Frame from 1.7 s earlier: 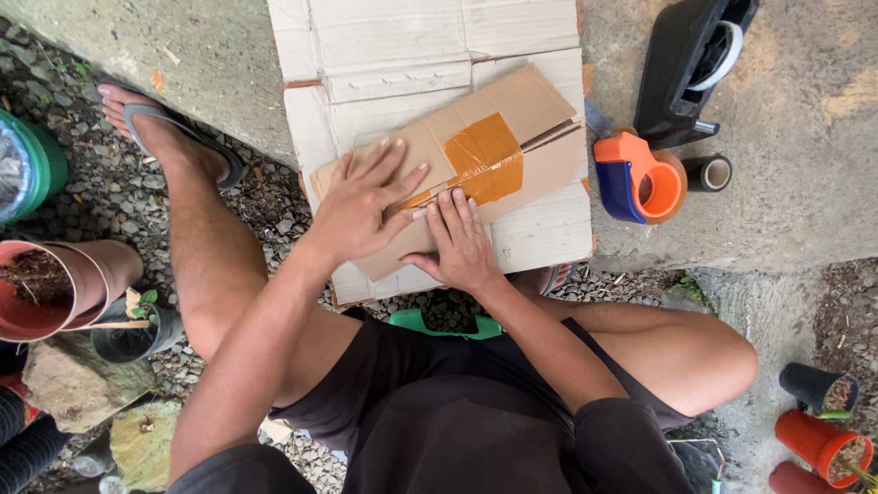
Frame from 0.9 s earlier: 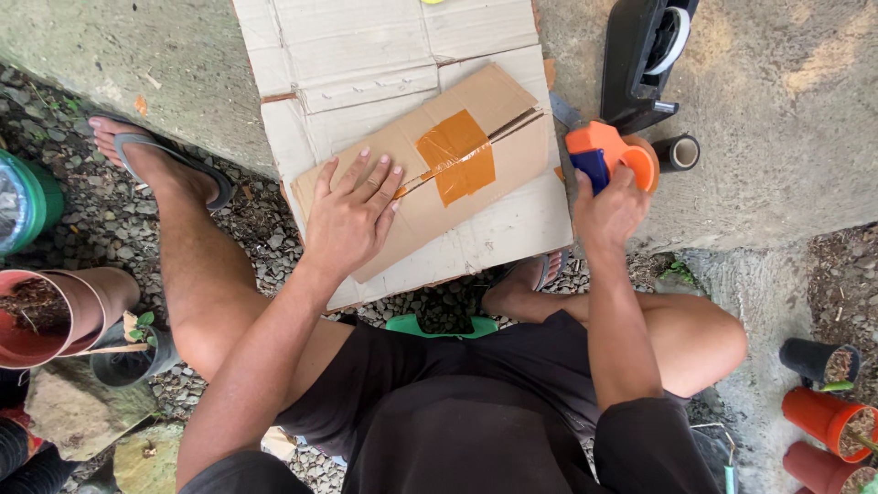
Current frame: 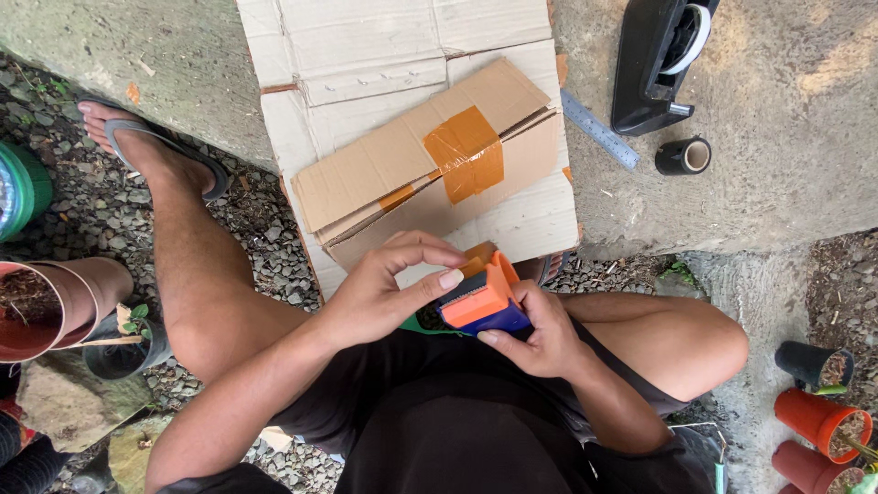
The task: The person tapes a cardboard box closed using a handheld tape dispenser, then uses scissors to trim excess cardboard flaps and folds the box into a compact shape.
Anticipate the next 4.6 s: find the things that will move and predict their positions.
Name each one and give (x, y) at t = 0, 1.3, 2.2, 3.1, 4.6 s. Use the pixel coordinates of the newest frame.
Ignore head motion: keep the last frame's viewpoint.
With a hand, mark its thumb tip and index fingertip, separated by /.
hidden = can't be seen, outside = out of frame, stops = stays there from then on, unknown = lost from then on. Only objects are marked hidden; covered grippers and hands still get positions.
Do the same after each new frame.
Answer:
triangular brown cardboard box: (428, 165) (428, 165) (412, 175) (413, 165) (413, 165)
orange and blue handheld tape dispenser: (486, 294) (454, 239) (463, 236) (456, 231) (444, 256)
left hand: (452, 282)/(460, 267) (413, 143)/(407, 137) (405, 225)/(398, 167) (411, 215)/(391, 159) (402, 216)/(391, 161)
right hand: (485, 334)/(505, 307) (457, 247)/(460, 250) (449, 270)/(482, 231) (442, 260)/(483, 219) (436, 281)/(461, 217)

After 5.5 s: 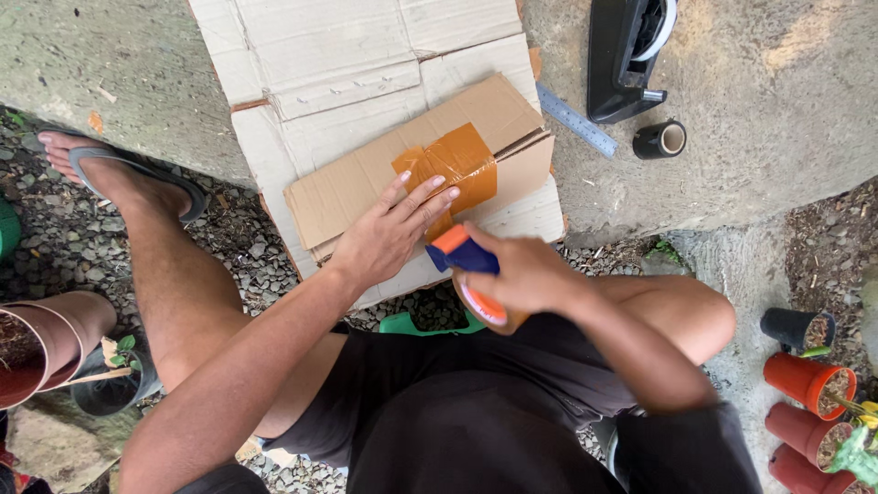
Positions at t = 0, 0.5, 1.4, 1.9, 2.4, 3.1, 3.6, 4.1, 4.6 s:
triangular brown cardboard box: (421, 172) (420, 171) (429, 183) (394, 196) (480, 195) (485, 204) (477, 209) (486, 236) (462, 210)
orange and blue handheld tape dispenser: (473, 274) (537, 280) (608, 154) stops
left hand: (416, 245)/(444, 206) (418, 252)/(446, 214) (437, 253)/(441, 238) (402, 229)/(368, 202) (457, 259)/(439, 193) (514, 285)/(334, 176) (513, 290)/(339, 188) (508, 300)/(352, 232) (481, 290)/(324, 197)
right hand: (463, 280)/(471, 223) (526, 288)/(513, 235) (523, 137)/(558, 75) (505, 247)/(516, 220) (532, 293)/(621, 126) (498, 284)/(600, 123) (486, 268)/(597, 142) (489, 291)/(585, 144) (468, 265)/(556, 144)

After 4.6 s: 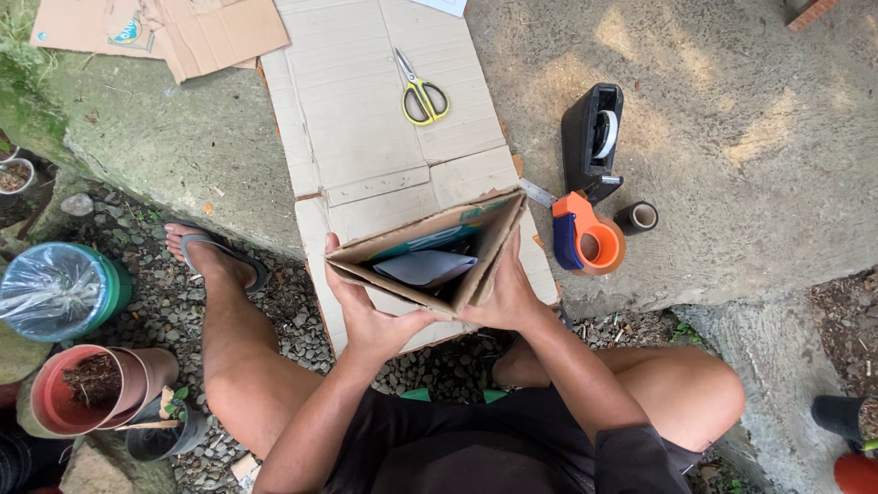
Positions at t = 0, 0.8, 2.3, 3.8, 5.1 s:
triangular brown cardboard box: (432, 258) (411, 250) (414, 243) (417, 240) (402, 232)
left hand: (445, 319)/(329, 241) (403, 302)/(322, 187) (349, 220)/(357, 211) (427, 312)/(393, 228) (403, 268)/(349, 216)
right hand: (446, 311)/(504, 211) (438, 289)/(500, 197) (481, 260)/(481, 222) (429, 294)/(454, 242) (455, 261)/(469, 219)

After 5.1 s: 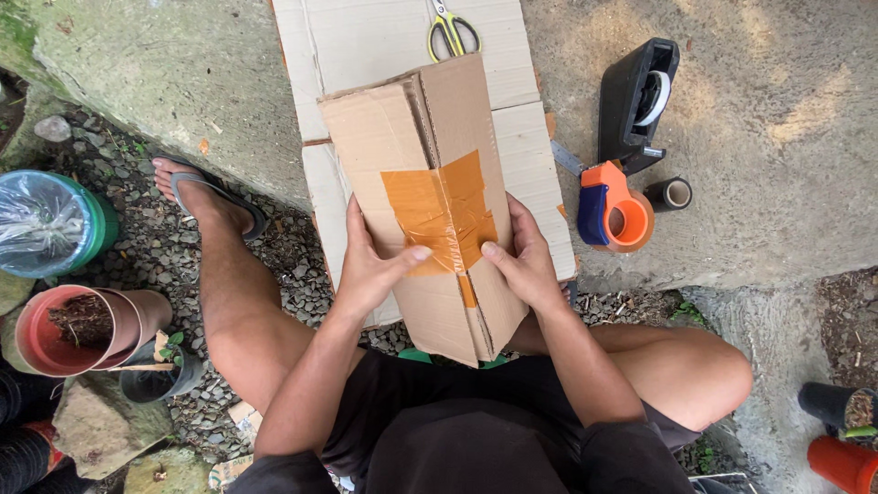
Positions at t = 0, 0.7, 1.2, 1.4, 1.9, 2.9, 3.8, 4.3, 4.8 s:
triangular brown cardboard box: (425, 206) (429, 193) (397, 185) (397, 190) (393, 188) (396, 170) (431, 180) (474, 225) (476, 267)
left hand: (426, 249)/(367, 183) (425, 236)/(382, 182) (387, 200)/(362, 191) (388, 198)/(358, 190) (387, 197)/(367, 191) (391, 195)/(369, 181) (435, 252)/(395, 189) (436, 283)/(402, 200) (433, 294)/(417, 247)
right hand: (482, 244)/(499, 196) (480, 228)/(508, 188) (458, 246)/(461, 196) (460, 240)/(456, 209) (451, 251)/(454, 220) (459, 249)/(464, 221) (481, 257)/(505, 152) (479, 254)/(505, 185) (494, 278)/(500, 221)

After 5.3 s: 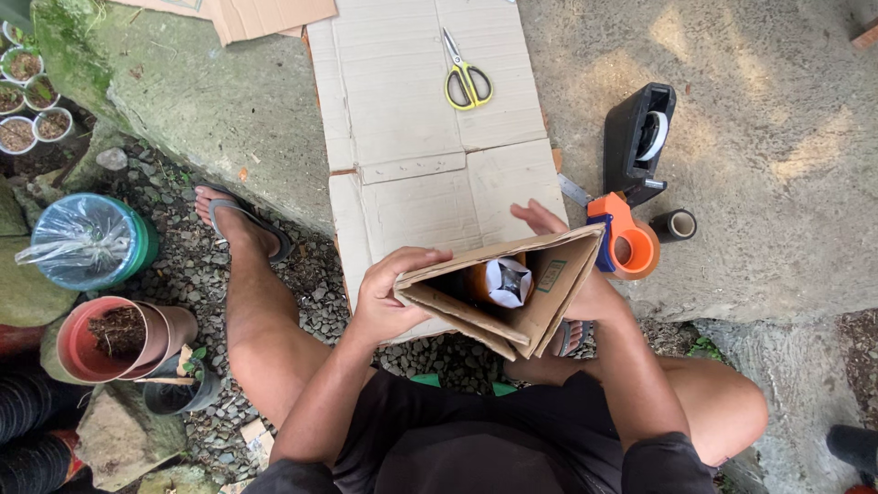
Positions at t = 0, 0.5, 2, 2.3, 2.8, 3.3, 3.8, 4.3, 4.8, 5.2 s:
triangular brown cardboard box: (505, 288) (497, 295) (443, 291) (345, 276) (234, 273) (358, 235) (459, 288) (441, 312) (465, 269) (459, 264)
yellow-handled scissors: (462, 74) (462, 74) (462, 74) (462, 74) (462, 74) (444, 64) (557, 135) (636, 238) (567, 260) (558, 275)
left hand: (450, 306)/(437, 254) (446, 306)/(440, 263) (492, 360)/(402, 263) (374, 297)/(313, 243) (262, 292)/(241, 249) (372, 240)/(281, 188) (447, 336)/(367, 229) (438, 316)/(353, 251) (442, 325)/(408, 230) (480, 364)/(375, 260)
right hand: (519, 305)/(534, 204) (582, 297)/(599, 218) (475, 310)/(522, 256) (431, 314)/(479, 242) (447, 104)/(442, 80) (436, 78)/(454, 65) (535, 163)/(540, 150) (600, 295)/(604, 263) (537, 325)/(545, 292) (514, 335)/(528, 301)

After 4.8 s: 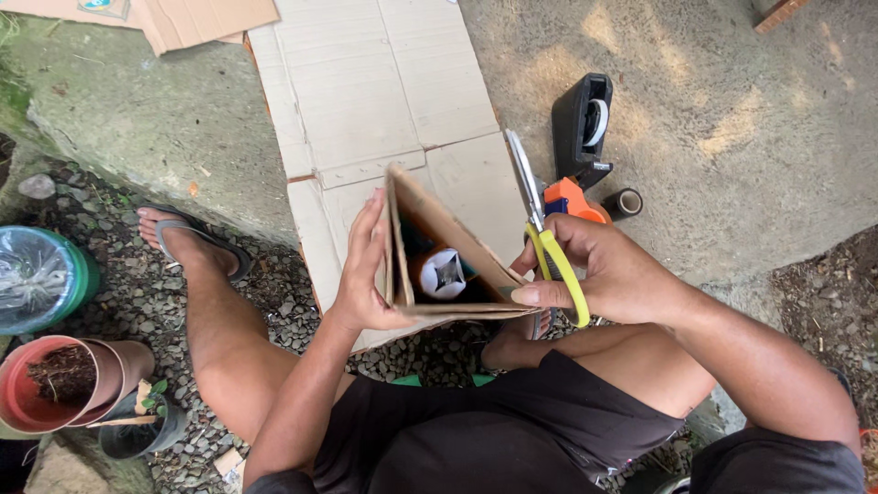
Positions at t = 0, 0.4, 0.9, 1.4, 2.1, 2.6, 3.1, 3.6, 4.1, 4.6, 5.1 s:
triangular brown cardboard box: (446, 254) (440, 249) (442, 279) (436, 271) (436, 267) (434, 258) (435, 254) (439, 258) (439, 260) (433, 263) (429, 264)
yellow-handled scissors: (542, 233) (532, 248) (557, 243) (556, 228) (637, 286) (620, 302) (609, 310) (609, 318) (609, 320) (620, 329) (610, 338)
left hand: (428, 313)/(386, 221) (469, 347)/(356, 253) (449, 362)/(366, 248) (421, 355)/(445, 265) (427, 344)/(447, 253) (430, 342)/(455, 248) (433, 340)/(454, 246) (432, 337)/(453, 250) (433, 339)/(452, 254) (434, 349)/(465, 267) (434, 355)/(470, 272)
right hand: (522, 297)/(525, 267) (502, 310)/(510, 277) (514, 289)/(525, 259) (541, 269)/(551, 242) (628, 319)/(646, 292) (607, 324)/(646, 307) (594, 318)/(647, 318) (590, 314)/(634, 327) (582, 313)/(635, 329) (592, 316)/(649, 340) (582, 327)/(609, 341)

